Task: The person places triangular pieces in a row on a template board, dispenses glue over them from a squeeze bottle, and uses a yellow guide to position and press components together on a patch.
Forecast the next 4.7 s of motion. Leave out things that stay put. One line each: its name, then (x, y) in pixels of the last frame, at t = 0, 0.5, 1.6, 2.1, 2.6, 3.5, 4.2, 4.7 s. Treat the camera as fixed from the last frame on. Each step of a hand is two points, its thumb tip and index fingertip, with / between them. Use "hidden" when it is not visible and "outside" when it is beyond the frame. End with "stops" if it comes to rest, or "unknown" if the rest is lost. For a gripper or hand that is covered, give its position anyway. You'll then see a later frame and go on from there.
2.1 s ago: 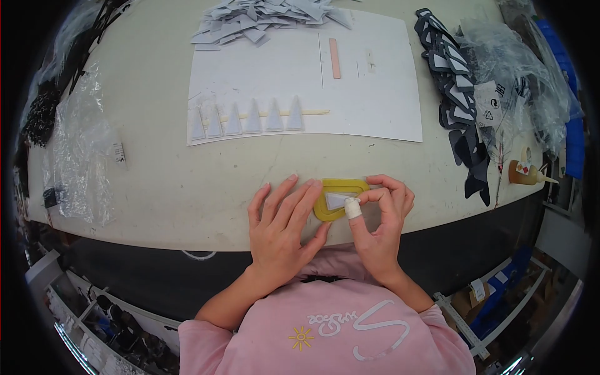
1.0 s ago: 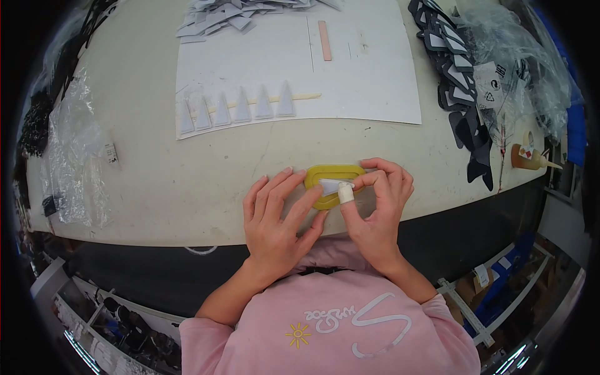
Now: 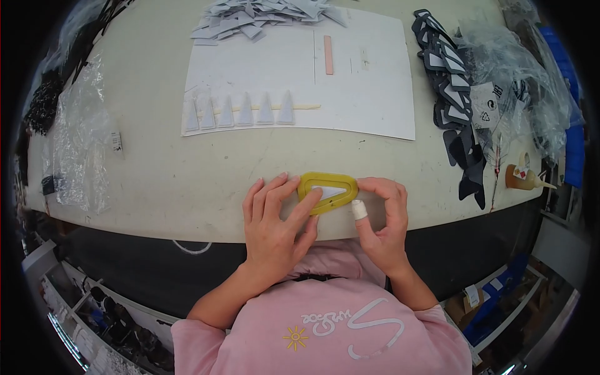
yellow plastic guide: (327, 192) (326, 189) (322, 199) (333, 204) (337, 200) stops
white triangular piece: (328, 192) (327, 191) (337, 202) stops
dark rounded triangular patch: (457, 149) (457, 149) (457, 149) (457, 153) (489, 175) (353, 229) (333, 230) (330, 212)
left hand: (307, 219)/(321, 193) (310, 218)/(328, 191) (309, 221)/(311, 175) (316, 225)/(323, 182) (319, 213)/(336, 180) (336, 233)/(335, 224) (316, 239)/(318, 223) (292, 222)/(302, 212)
right hand: (358, 211)/(363, 187) (355, 214)/(353, 193) (443, 177)/(448, 169) (464, 163)/(469, 151) (493, 185)/(495, 170) (371, 233)/(357, 212) (344, 237)/(344, 224) (337, 222)/(345, 213)

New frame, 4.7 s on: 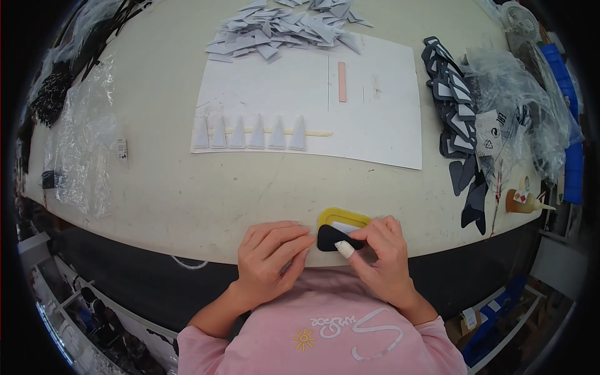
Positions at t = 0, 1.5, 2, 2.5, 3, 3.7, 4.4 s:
dark rounded triangular patch: (337, 239) (344, 229) (345, 229) (351, 230) (335, 221) (343, 229) (340, 228)
left hand: (298, 248)/(310, 239) (312, 248)/(329, 227) (313, 249)/(329, 226) (345, 279)/(340, 219) (357, 277)/(369, 224) (324, 274)/(328, 227) (310, 244)/(325, 216)
right hand: (343, 249)/(351, 240) (353, 241)/(361, 232) (360, 238)/(368, 232) (374, 239)/(381, 221) (381, 239)/(387, 224) (365, 254)/(362, 222) (352, 257)/(351, 221)

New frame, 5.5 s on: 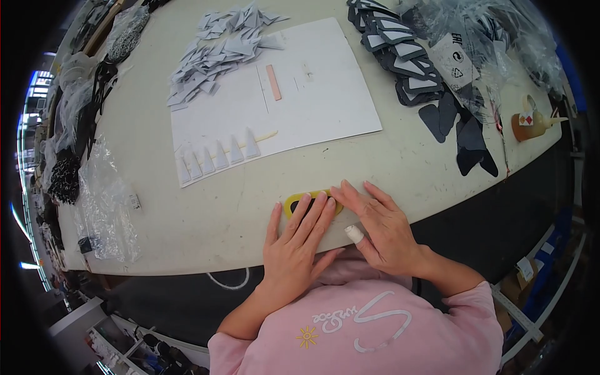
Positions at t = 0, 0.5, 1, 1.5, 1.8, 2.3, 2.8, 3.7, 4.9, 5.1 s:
yellow plastic guide: (311, 206) (318, 206) (313, 210) (308, 211) (309, 211) (315, 214) (296, 189) (290, 253) (330, 231) (330, 231)
dark rounded triangular patch: (305, 206) (321, 206) (309, 211) (309, 211) (308, 211) (314, 208) (326, 201) (346, 188) (356, 188) (356, 188)
left hand: (337, 252)/(328, 203) (335, 256)/(317, 204) (294, 249)/(281, 210) (312, 257)/(297, 218) (312, 253)/(297, 213) (298, 229)/(301, 197) (293, 196)/(290, 184) (274, 255)/(281, 220) (306, 213)/(317, 204) (304, 213)/(315, 202)
right hand: (359, 232)/(343, 186) (352, 236)/(340, 195) (339, 247)/(326, 200) (335, 250)/(321, 201) (334, 248)/(317, 200) (350, 222)/(330, 184) (331, 190)/(313, 170) (353, 189)/(365, 181) (388, 193)/(375, 176) (390, 196)/(378, 179)

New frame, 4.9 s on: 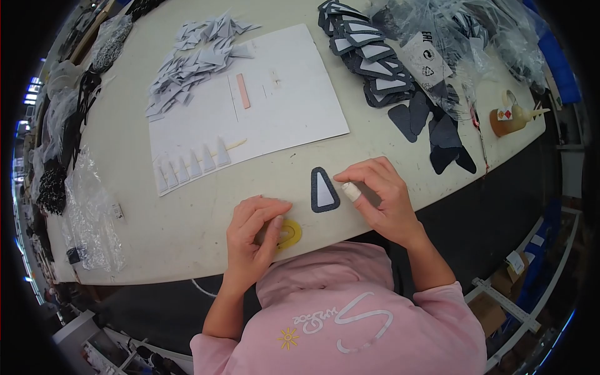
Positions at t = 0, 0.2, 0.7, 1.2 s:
left hand: (275, 218)/(285, 208) (273, 218)/(284, 207) (289, 218)/(312, 201) (286, 215)/(317, 202)
right hand: (357, 195)/(342, 179) (359, 198)/(345, 181) (355, 211)/(343, 193) (351, 215)/(340, 199)

